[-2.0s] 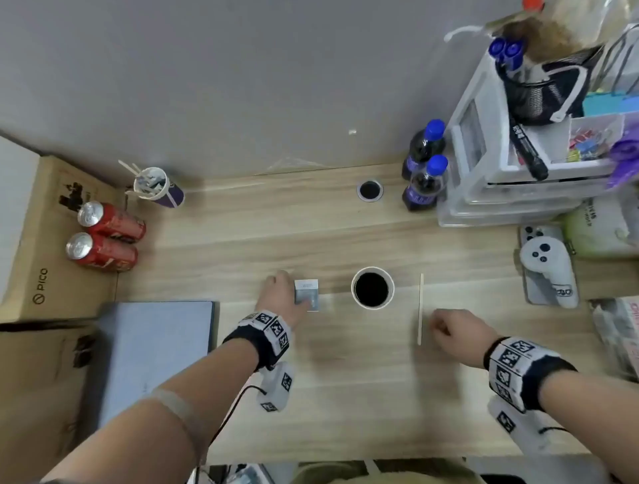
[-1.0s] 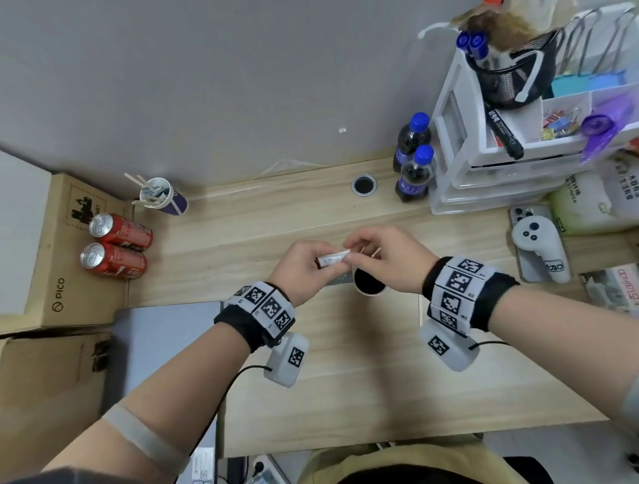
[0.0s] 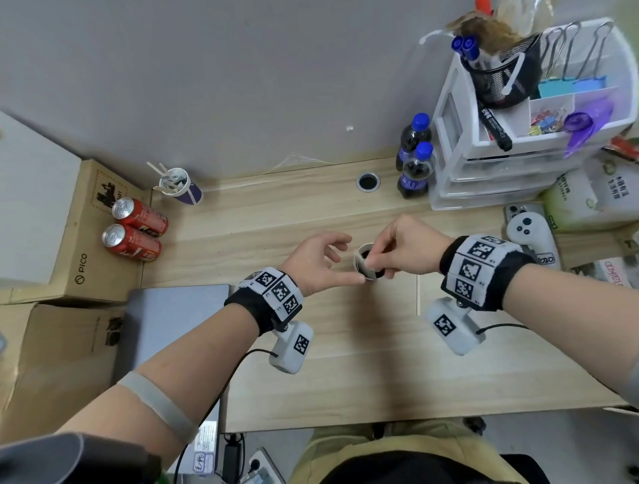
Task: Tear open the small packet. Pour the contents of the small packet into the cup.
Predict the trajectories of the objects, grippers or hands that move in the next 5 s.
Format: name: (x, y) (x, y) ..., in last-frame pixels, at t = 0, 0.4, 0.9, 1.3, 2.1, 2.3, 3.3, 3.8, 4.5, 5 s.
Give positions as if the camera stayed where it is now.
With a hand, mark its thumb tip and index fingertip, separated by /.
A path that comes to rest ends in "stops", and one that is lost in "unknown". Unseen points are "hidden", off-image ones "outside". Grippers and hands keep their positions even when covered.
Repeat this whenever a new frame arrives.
small silver packet: (363, 265) (374, 276) (374, 278) (375, 270) (364, 252) (362, 249) (362, 266) (377, 270) (375, 264) (375, 260)
left hand: (364, 277)/(352, 239) (362, 269)/(358, 240) (370, 259)/(366, 270) (367, 253)/(367, 260) (379, 251)/(366, 263) (375, 246)/(365, 261) (368, 259)/(365, 269) (382, 258)/(376, 267) (353, 268)/(361, 275) (358, 268)/(366, 274)
right hand: (371, 261)/(375, 267) (373, 257)/(379, 267) (369, 258)/(372, 261) (369, 248)/(374, 253) (372, 235)/(374, 242) (373, 233)/(375, 241) (404, 254)/(402, 250) (392, 269)/(387, 278) (389, 264)/(391, 269) (388, 265)/(389, 267)

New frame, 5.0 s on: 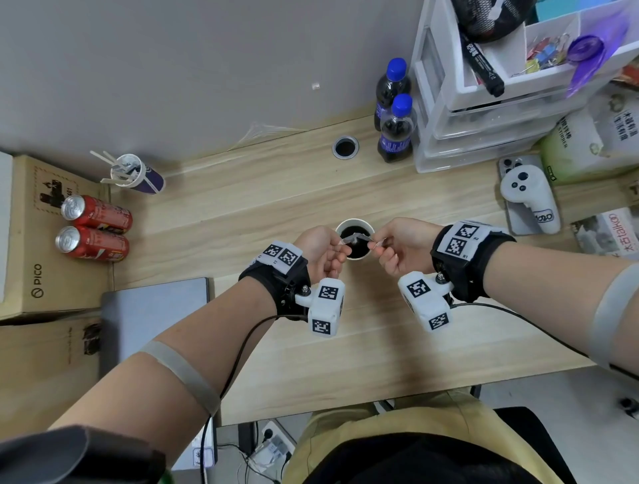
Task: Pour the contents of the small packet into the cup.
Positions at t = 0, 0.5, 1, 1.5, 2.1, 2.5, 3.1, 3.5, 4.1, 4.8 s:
left hand: (338, 250)/(347, 255) (335, 248)/(337, 251) (335, 247)/(336, 250) (333, 248)/(334, 248) (334, 248)/(334, 249) (335, 247)/(334, 248) (335, 247)/(335, 250) (334, 248)/(335, 252) (347, 243)/(344, 253) (353, 247)/(347, 252)

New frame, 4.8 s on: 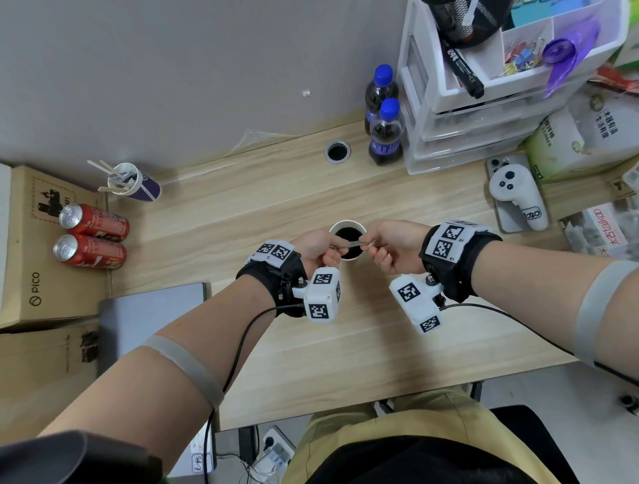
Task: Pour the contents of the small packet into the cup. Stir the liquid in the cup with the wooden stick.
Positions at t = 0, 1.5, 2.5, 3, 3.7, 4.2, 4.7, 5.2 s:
small silver packet: (354, 244) (350, 242) (350, 247) (348, 239) (350, 244) (342, 268) (322, 267) (298, 284)
left hand: (346, 248)/(340, 253) (342, 241)/(342, 253) (343, 245)/(342, 248) (349, 239)/(345, 242) (337, 240)/(347, 240) (336, 266)/(335, 256) (314, 265)/(315, 264) (289, 285)/(289, 284)
right hand: (360, 240)/(365, 246) (362, 244)/(364, 243) (376, 237)/(373, 237) (352, 237)/(352, 234) (361, 243)/(349, 238) (336, 256)/(340, 261) (315, 254)/(321, 260) (414, 239)/(412, 242)

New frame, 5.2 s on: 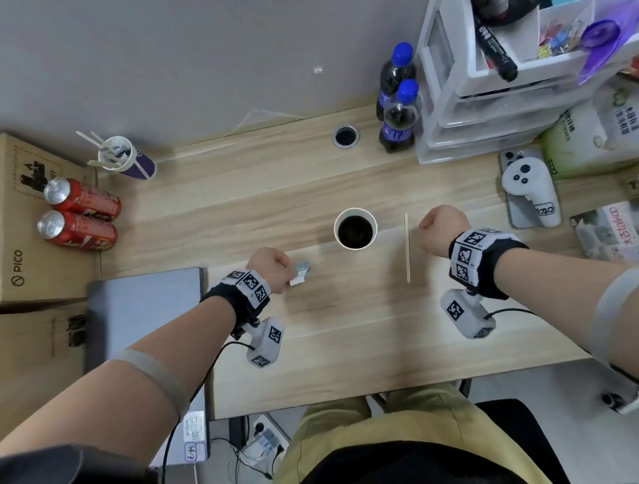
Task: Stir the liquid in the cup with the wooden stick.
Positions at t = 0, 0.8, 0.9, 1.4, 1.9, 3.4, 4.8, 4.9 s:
small silver packet: (300, 272) hidden hidden hidden hidden (315, 272) stops
white paper cup of dark liquid: (355, 230) (356, 227) (357, 226) (357, 225) (354, 214) (346, 214) (340, 222) (341, 225)
wooden stir stick: (407, 247) (416, 231) (411, 199) (361, 211) (356, 196) (344, 206) (355, 225) (346, 235)
left hand: (291, 273)/(291, 272) (364, 261)/(352, 218) (369, 259)/(355, 218) (367, 245)/(356, 221) (367, 237)/(356, 213) (362, 234)/(352, 214) (358, 235)/(347, 218) (359, 238)/(346, 223)
right hand: (423, 231)/(420, 233) (414, 208)/(422, 222) (413, 185)/(412, 198) (362, 208)/(358, 214) (359, 188)/(356, 199) (347, 190)/(342, 199) (349, 197)/(349, 209) (341, 209)/(340, 220)

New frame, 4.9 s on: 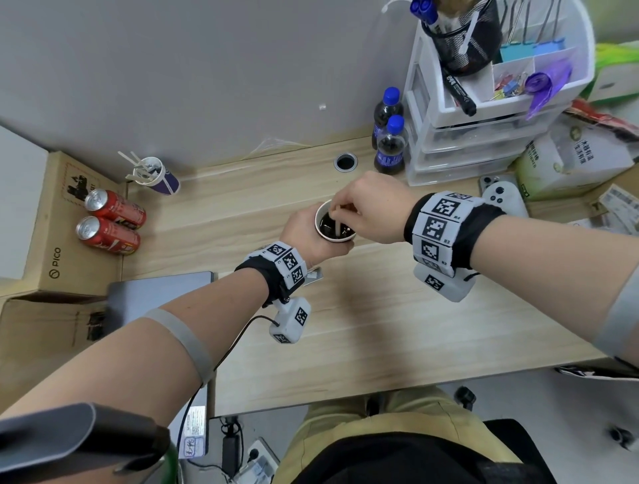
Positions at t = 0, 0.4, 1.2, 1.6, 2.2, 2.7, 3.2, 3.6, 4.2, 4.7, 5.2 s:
white paper cup of dark liquid: (335, 222) (339, 227) (344, 221) (345, 216) (341, 205) (338, 205) (341, 208) (340, 210) (344, 212) (342, 214) (348, 215)
wooden stir stick: (337, 225) (335, 228) (335, 213) (338, 204) (347, 203) (339, 193) (344, 207) (334, 204) (346, 203) (346, 213) (341, 202)
left hand: (353, 242)/(342, 227) (353, 247)/(345, 234) (359, 240)/(349, 225) (362, 233)/(350, 220) (360, 224)/(348, 208) (357, 223)/(346, 207) (357, 224)/(345, 211) (357, 226)/(344, 214) (362, 229)/(349, 214) (360, 233)/(348, 217) (366, 234)/(354, 218)
right hand: (336, 210)/(336, 221) (333, 213)/(332, 224) (334, 199)/(331, 210) (336, 187)/(331, 197) (336, 178)/(335, 190) (335, 176)/(333, 186) (333, 175)/(332, 189) (335, 184)/(331, 200) (345, 184)/(344, 201) (342, 195)/(344, 210) (340, 183)/(335, 195)

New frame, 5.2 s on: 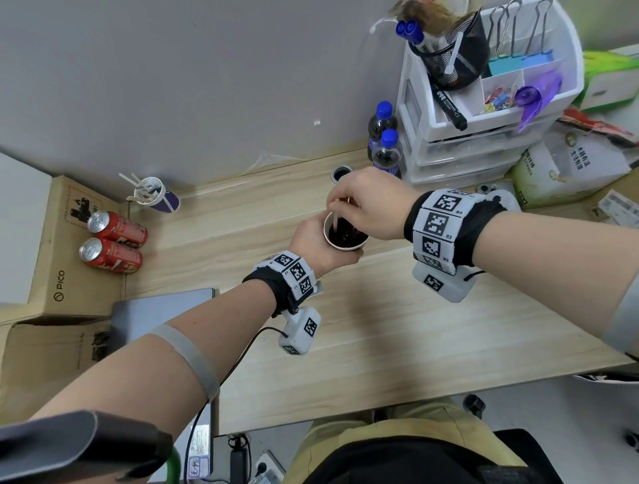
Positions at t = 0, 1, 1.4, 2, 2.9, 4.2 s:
white paper cup of dark liquid: (344, 231) (339, 231) (342, 231) (344, 230) (341, 229) (365, 256)
wooden stir stick: (335, 221) (351, 227) (352, 221) (348, 220) (348, 227) (384, 244)
left hand: (363, 249)/(350, 233) (355, 249)/(349, 231) (358, 249)/(350, 232) (362, 250)/(352, 231) (358, 248)/(347, 234) (374, 271)/(372, 250)
right hand: (334, 203)/(330, 214) (348, 215)/(350, 229) (351, 209)/(358, 225) (349, 204)/(357, 222) (344, 210)/(348, 226) (388, 220)/(395, 212)

